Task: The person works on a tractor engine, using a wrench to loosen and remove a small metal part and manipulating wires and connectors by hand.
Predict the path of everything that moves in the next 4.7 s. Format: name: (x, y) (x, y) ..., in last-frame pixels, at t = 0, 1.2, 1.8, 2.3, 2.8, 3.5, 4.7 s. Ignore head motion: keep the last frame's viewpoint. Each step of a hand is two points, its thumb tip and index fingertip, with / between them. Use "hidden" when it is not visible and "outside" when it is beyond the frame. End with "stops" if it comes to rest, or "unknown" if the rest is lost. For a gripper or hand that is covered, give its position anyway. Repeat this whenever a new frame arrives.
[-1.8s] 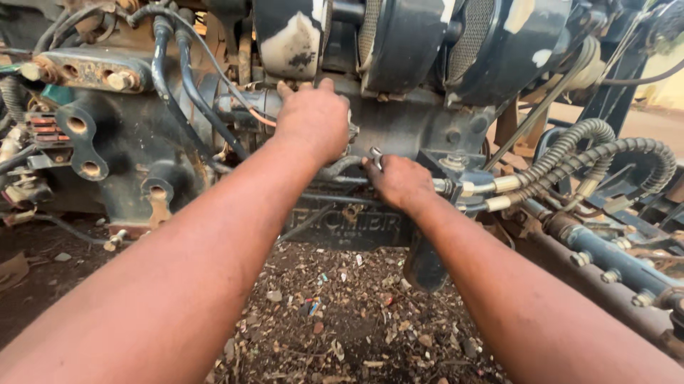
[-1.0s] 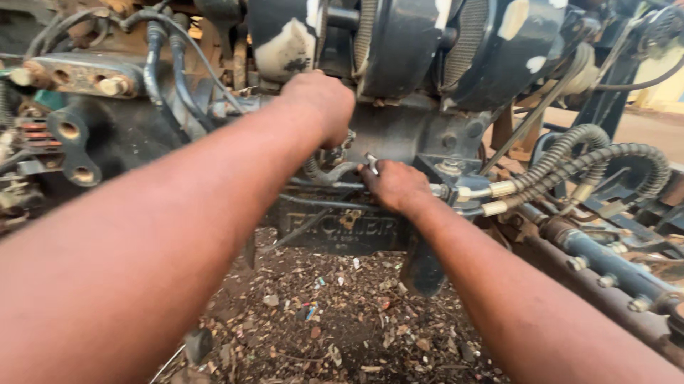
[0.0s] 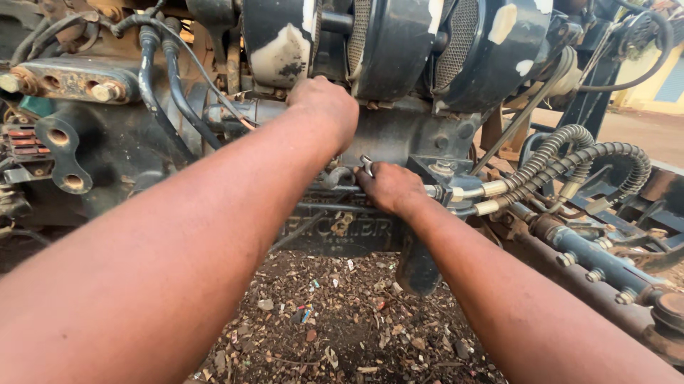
silver ring wrench: (368, 166) (368, 166) (370, 168) (373, 172) (374, 170) (377, 168) (404, 215)
left hand: (333, 136)/(334, 121) (335, 136)/(333, 118) (337, 136)/(335, 121) (342, 142)/(334, 124) (346, 136)/(325, 116) (343, 125)/(326, 125) (339, 121)/(329, 117)
right hand: (356, 170)/(371, 178) (356, 171)/(369, 179) (357, 172)/(373, 183) (359, 177)/(380, 194) (359, 175)/(381, 192) (361, 168)/(385, 189) (365, 140)/(366, 121)

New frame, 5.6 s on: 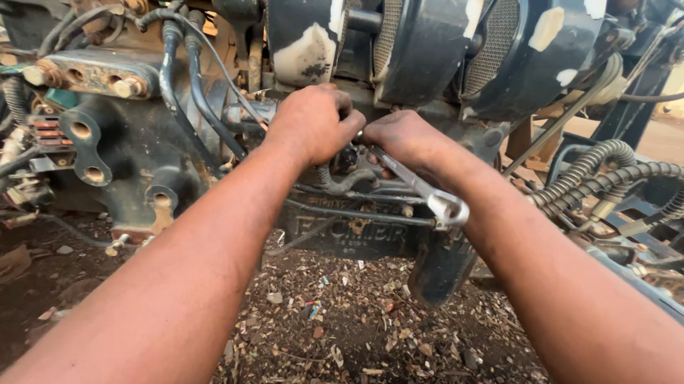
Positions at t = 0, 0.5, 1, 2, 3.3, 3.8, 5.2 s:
silver ring wrench: (411, 181) (391, 213) (363, 218) (425, 193) (400, 202) (363, 217) (366, 213)
left hand: (358, 118)/(343, 120) (358, 116)/(341, 118) (357, 117)/(343, 114) (358, 114)/(344, 114) (356, 114)/(341, 113) (356, 112)/(342, 108) (353, 149)/(346, 109)
right hand: (369, 137)/(368, 148) (363, 142)/(365, 149) (359, 152)/(364, 126) (370, 136)/(368, 151) (361, 135)/(356, 145) (356, 154)/(363, 118) (365, 147)/(371, 121)

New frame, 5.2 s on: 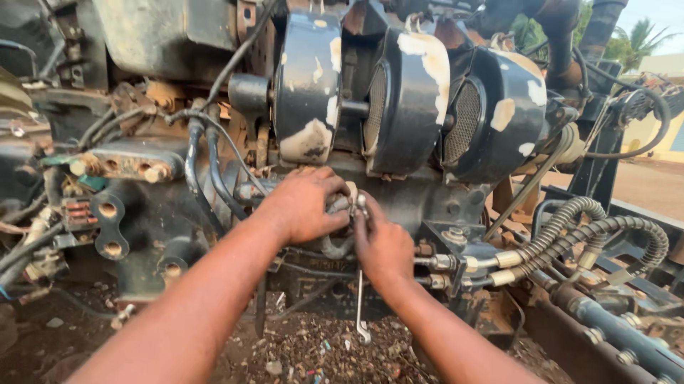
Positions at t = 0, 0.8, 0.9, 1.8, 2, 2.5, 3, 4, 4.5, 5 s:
silver ring wrench: (360, 277) (396, 272) (374, 199) (430, 190) (409, 271) (386, 195) (385, 265) (386, 269) (377, 264) (393, 275)
grey corrugated wiring harness: (336, 252) (340, 245) (339, 245) (363, 239) (349, 259) (330, 263) (333, 261) (327, 258) (326, 258) (332, 268)
left hand: (346, 220)/(339, 185) (336, 206)/(337, 196) (338, 203)/(334, 197) (342, 211)/(333, 193) (336, 207)/(327, 188) (341, 207)/(330, 187) (330, 203)/(317, 177) (330, 196)/(325, 182) (332, 197)/(327, 182) (342, 213)/(329, 196)
right hand: (357, 217)/(361, 193) (350, 195)/(348, 202) (352, 199)/(349, 206) (413, 218)/(426, 197) (390, 289)/(415, 281) (358, 201)/(362, 208) (349, 199)/(347, 205) (352, 198)/(348, 214) (350, 199)/(351, 219) (364, 184)/(362, 204)

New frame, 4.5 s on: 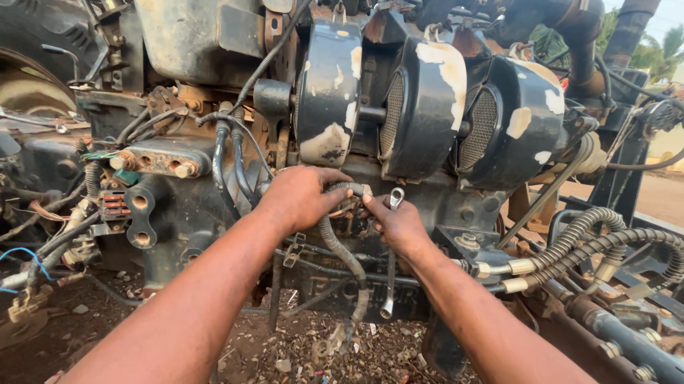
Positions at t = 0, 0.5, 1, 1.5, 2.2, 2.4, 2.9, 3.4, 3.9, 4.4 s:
silver ring wrench: (391, 261) (407, 273) (423, 285) (416, 283) (405, 280) (398, 286) (402, 273) (400, 280) (404, 267) (416, 247)
grey corrugated wiring harness: (342, 253) (347, 262) (350, 262) (352, 269) (344, 262) (344, 260) (344, 261) (346, 262) (350, 262) (352, 267)
left hand: (350, 194)/(344, 180) (358, 210)/(346, 194) (363, 206)/(361, 198) (361, 209)/(358, 208) (368, 197)/(356, 191) (367, 199)/(358, 192) stops
right hand: (366, 197)/(367, 217) (380, 183)/(378, 203) (388, 208)/(383, 206) (382, 301)/(374, 298) (374, 211)/(372, 198) (369, 221)/(368, 214) (370, 209)/(366, 213) (369, 215)/(366, 223) (372, 208)/(368, 217) (376, 206)/(369, 217)

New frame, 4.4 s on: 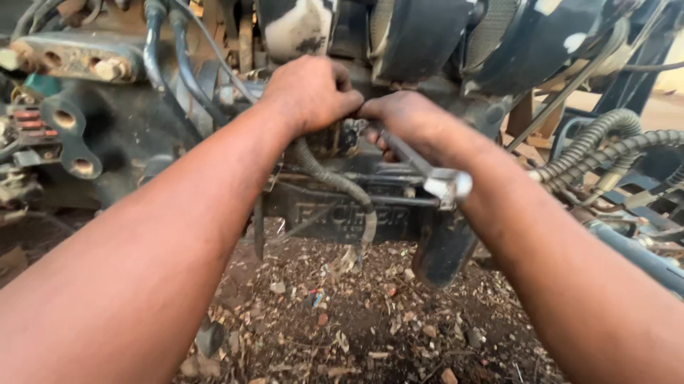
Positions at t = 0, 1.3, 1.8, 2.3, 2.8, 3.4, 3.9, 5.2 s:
silver ring wrench: (411, 156) (372, 194) (385, 194) (400, 164) (370, 190) (385, 193) (381, 195) (411, 169)
right hand: (364, 107)/(356, 122) (356, 127)/(358, 112) (361, 128)/(361, 112) (358, 113)/(355, 124) (362, 129)/(367, 95) (357, 123)/(354, 120) (364, 127)/(362, 108) (362, 113)/(357, 121)

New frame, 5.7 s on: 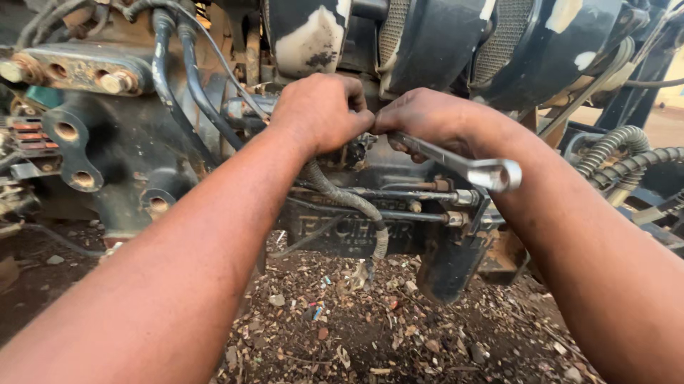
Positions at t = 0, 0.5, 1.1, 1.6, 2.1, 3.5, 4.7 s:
silver ring wrench: (444, 157) (388, 215) (405, 209) (440, 163) (442, 123) (450, 118) (447, 150)
right hand: (379, 127)/(379, 139) (368, 145)/(365, 125) (368, 135)/(362, 129) (379, 130)/(373, 142) (371, 117)/(379, 134) (373, 118)/(379, 132) (378, 122)/(377, 140)

